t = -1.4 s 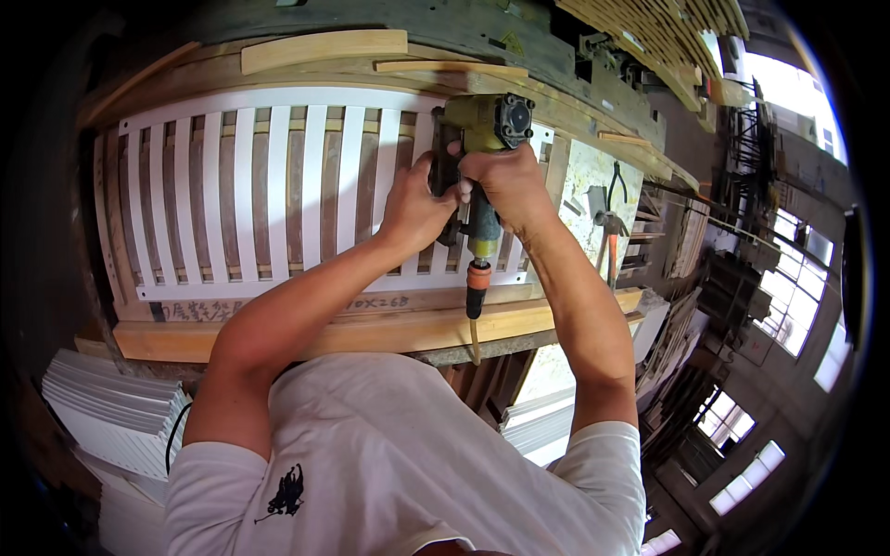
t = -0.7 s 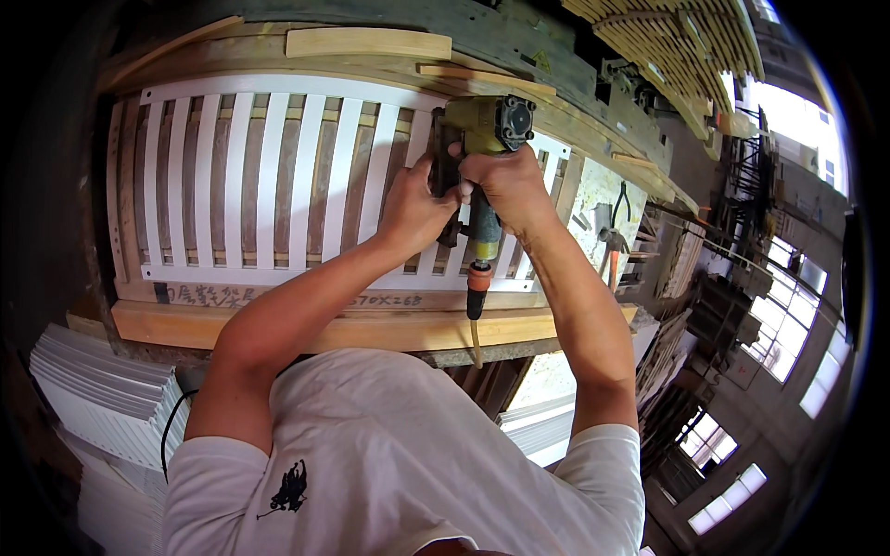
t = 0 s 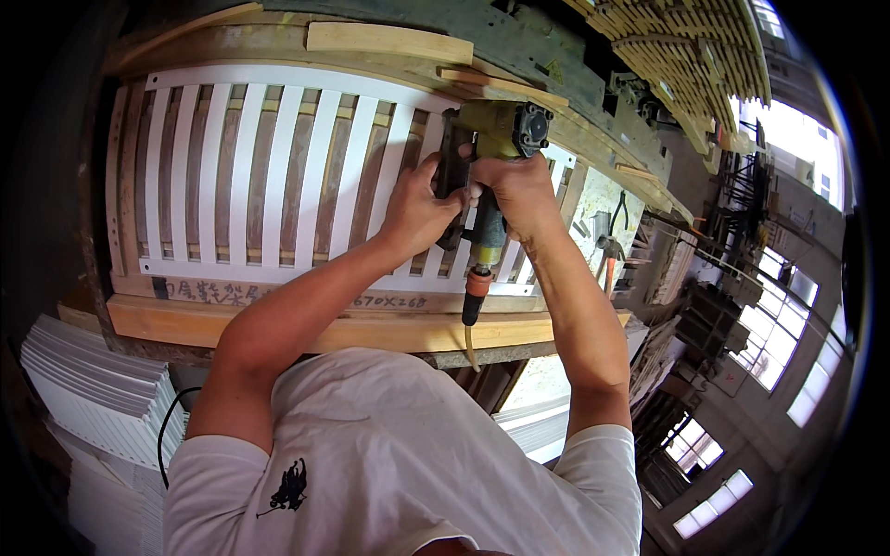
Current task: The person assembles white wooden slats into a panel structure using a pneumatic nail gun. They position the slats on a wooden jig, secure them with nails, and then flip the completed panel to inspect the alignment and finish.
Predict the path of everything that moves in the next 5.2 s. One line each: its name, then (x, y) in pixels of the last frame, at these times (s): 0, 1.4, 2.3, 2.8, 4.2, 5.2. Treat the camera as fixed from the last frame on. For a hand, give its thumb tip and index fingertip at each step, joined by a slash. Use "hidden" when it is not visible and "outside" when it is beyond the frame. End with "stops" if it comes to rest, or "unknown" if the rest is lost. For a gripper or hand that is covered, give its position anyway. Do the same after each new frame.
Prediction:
green pneumatic nail gun: (487, 172) (460, 153) (500, 222) (453, 185) (387, 136) (346, 122)
left hand: (465, 190)/(460, 166) (438, 181)/(436, 149) (460, 314)/(456, 245) (429, 202)/(418, 163) (369, 163)/(362, 149) (340, 156)/(331, 142)
right hand: (473, 167)/(468, 156) (435, 151)/(433, 149) (522, 226)/(505, 194) (441, 181)/(433, 164) (352, 131)/(354, 135) (309, 120)/(312, 124)

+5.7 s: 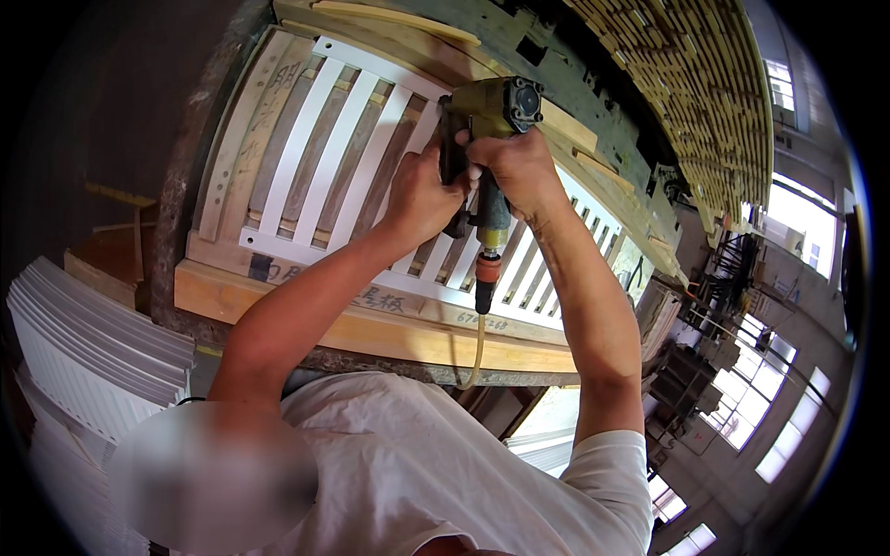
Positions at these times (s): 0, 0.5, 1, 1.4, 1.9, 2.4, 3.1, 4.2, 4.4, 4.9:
green pneumatic nail gun: (488, 150) (474, 141) (459, 130) (448, 117) (434, 106) (409, 88) (394, 80) (567, 375) (577, 365) (576, 361)
left hand: (467, 175)/(460, 154) (452, 165)/(445, 150) (446, 156)/(436, 131) (431, 145)/(419, 127) (422, 136)/(408, 113) (404, 123)/(385, 98) (389, 117)/(375, 94) (537, 374)/(544, 343) (555, 370)/(554, 344) (553, 363)/(554, 336)
right hand: (467, 140)/(470, 149) (451, 129)/(454, 138) (433, 123)/(438, 132) (420, 113)/(420, 111) (402, 106)/(412, 110) (374, 86)/(390, 100) (358, 84)/(370, 94) (572, 371)/(571, 360) (580, 362)/(576, 354) (579, 360)/(578, 352)

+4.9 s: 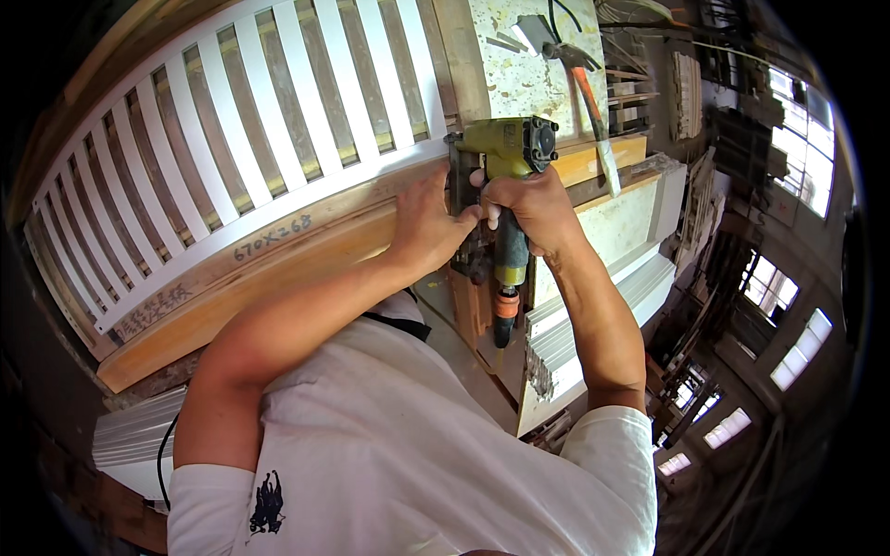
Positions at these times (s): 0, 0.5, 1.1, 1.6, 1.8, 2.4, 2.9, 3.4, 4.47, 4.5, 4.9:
green pneumatic nail gun: (503, 189) (495, 192) (471, 198) (442, 206) (435, 205) (400, 215) (370, 225) (332, 237) (261, 265) (259, 266) (231, 274)
left hand: (477, 208)/(457, 168) (474, 212)/(450, 174) (446, 220)/(423, 181) (420, 226)/(393, 189) (416, 231)/(391, 190) (382, 243)/(347, 200) (356, 253)/(317, 206) (325, 266)/(292, 227) (269, 288)/(242, 258) (268, 289)/(241, 259) (243, 299)/(214, 270)
right hand: (489, 188)/(482, 175) (477, 194)/(468, 179) (449, 204)/(440, 186) (418, 215)/(410, 202) (413, 215)/(405, 201) (373, 230)/(364, 216) (341, 246)/(332, 230) (303, 259)/(294, 248) (231, 292)/(224, 279) (230, 292)/(222, 279) (204, 304)/(202, 288)

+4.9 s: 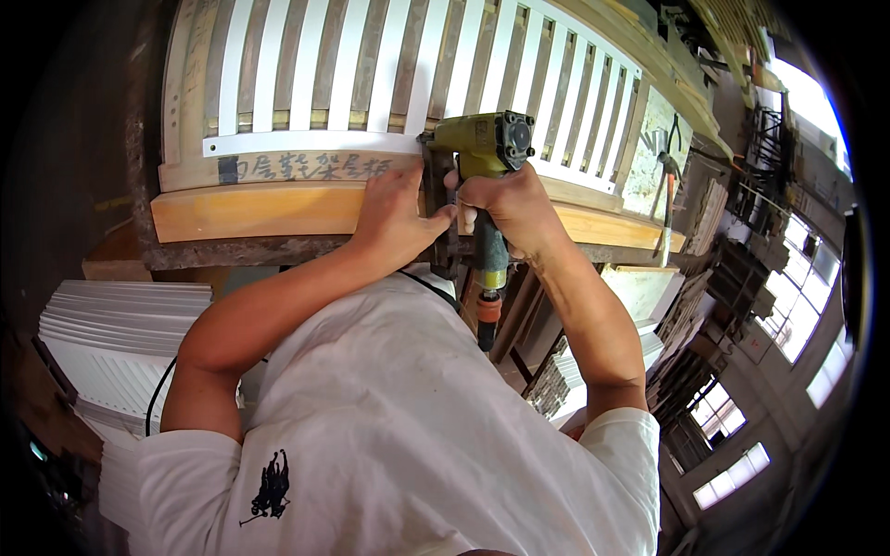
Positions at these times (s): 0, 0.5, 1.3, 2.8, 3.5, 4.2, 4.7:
green pneumatic nail gun: (483, 183) (465, 179) (432, 166) (362, 136) (357, 134) (308, 124) (309, 121)
left hand: (448, 211)/(428, 171) (430, 209)/(407, 173) (391, 202)/(362, 168) (337, 188)/(299, 154) (331, 182)/(294, 162) (305, 178)/(260, 151) (303, 176)/(264, 151)
right hand: (462, 191)/(454, 177) (439, 191)/(430, 175) (388, 182)/(382, 176) (305, 167)/(303, 161) (295, 171)/(291, 161) (250, 162)/(249, 157) (253, 164)/(256, 159)

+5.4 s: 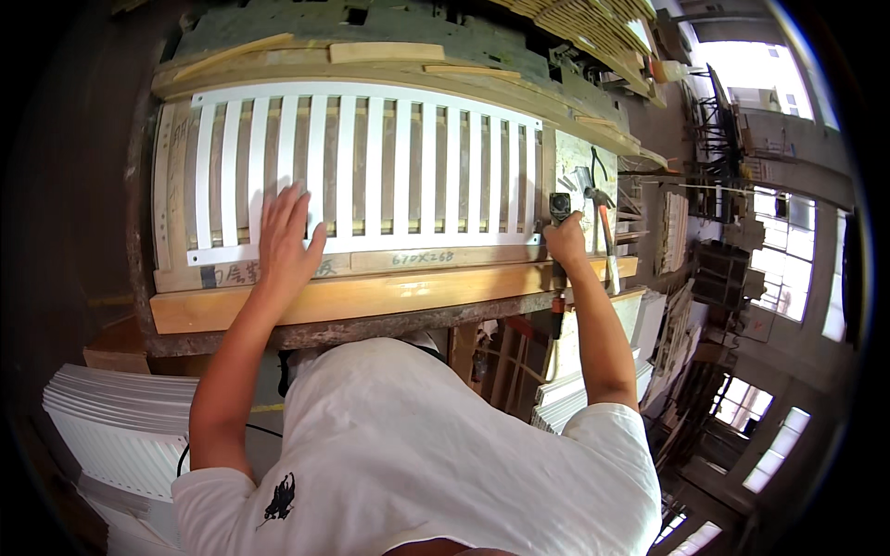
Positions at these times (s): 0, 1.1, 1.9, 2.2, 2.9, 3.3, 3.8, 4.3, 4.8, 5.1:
green pneumatic nail gun: (560, 234) hidden hidden hidden (573, 213) stops
white slatted panel: (373, 170) (373, 162) (101, 380) (152, 515) (219, 503) stops
long white rail with end holes: hidden hidden hidden hidden hidden (608, 389) (589, 370) (616, 340) (516, 154) (401, 33)
long white rail with end holes: hidden hidden hidden hidden hidden (609, 394) (595, 378) (629, 351) (667, 288) (645, 270)
left hand: (317, 225)/(307, 195) (431, 127)/(404, 84) (201, 390)/(190, 388) (192, 484)/(186, 484) (236, 371)/(220, 352) (394, 311)/(403, 286) (472, 294)/(484, 277) (563, 304)/(568, 286) (461, 175)/(462, 142) (346, 42)/(354, 19)
right hand: (552, 228)/(571, 219) (525, 131)/(530, 112) (157, 262)/(163, 258) (135, 401)/(141, 395) (250, 366)/(240, 334) (596, 315)/(603, 316) (567, 371)/(571, 381) (605, 338)/(599, 339) (589, 306)/(581, 305) (582, 295)/(573, 299)

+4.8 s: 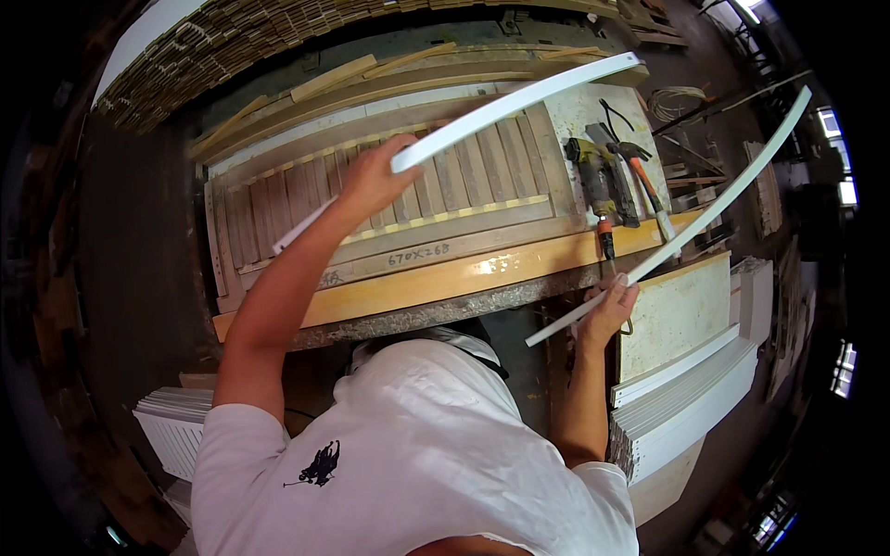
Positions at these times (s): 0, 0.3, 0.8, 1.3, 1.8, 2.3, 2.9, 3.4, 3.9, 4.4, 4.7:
long white rail with end holes: (452, 132) (346, 77) (323, 77) (357, 71) stops
long white rail with end holes: (702, 222) (661, 207) (580, 117) (385, 249) (402, 250) stops
bundle of short white slats: hidden hidden hidden hidden hidden outside outside outside outside (478, 162) (485, 162)
left hand: (421, 171)/(416, 143) (317, 100)/(315, 81) (298, 93)/(282, 74) (377, 261)/(372, 243) (356, 264)/(353, 253) (489, 42)/(480, 14) outside outside (499, 14)/(476, 14) (497, 168)/(491, 169) (502, 171)/(494, 171)
right hand: (623, 276)/(616, 277) (602, 262)/(596, 269) (542, 277)/(559, 255) (461, 242)/(447, 223) (528, 32)/(530, 31) outside outside outside outside (496, 199)/(500, 197) (535, 184)/(537, 177)

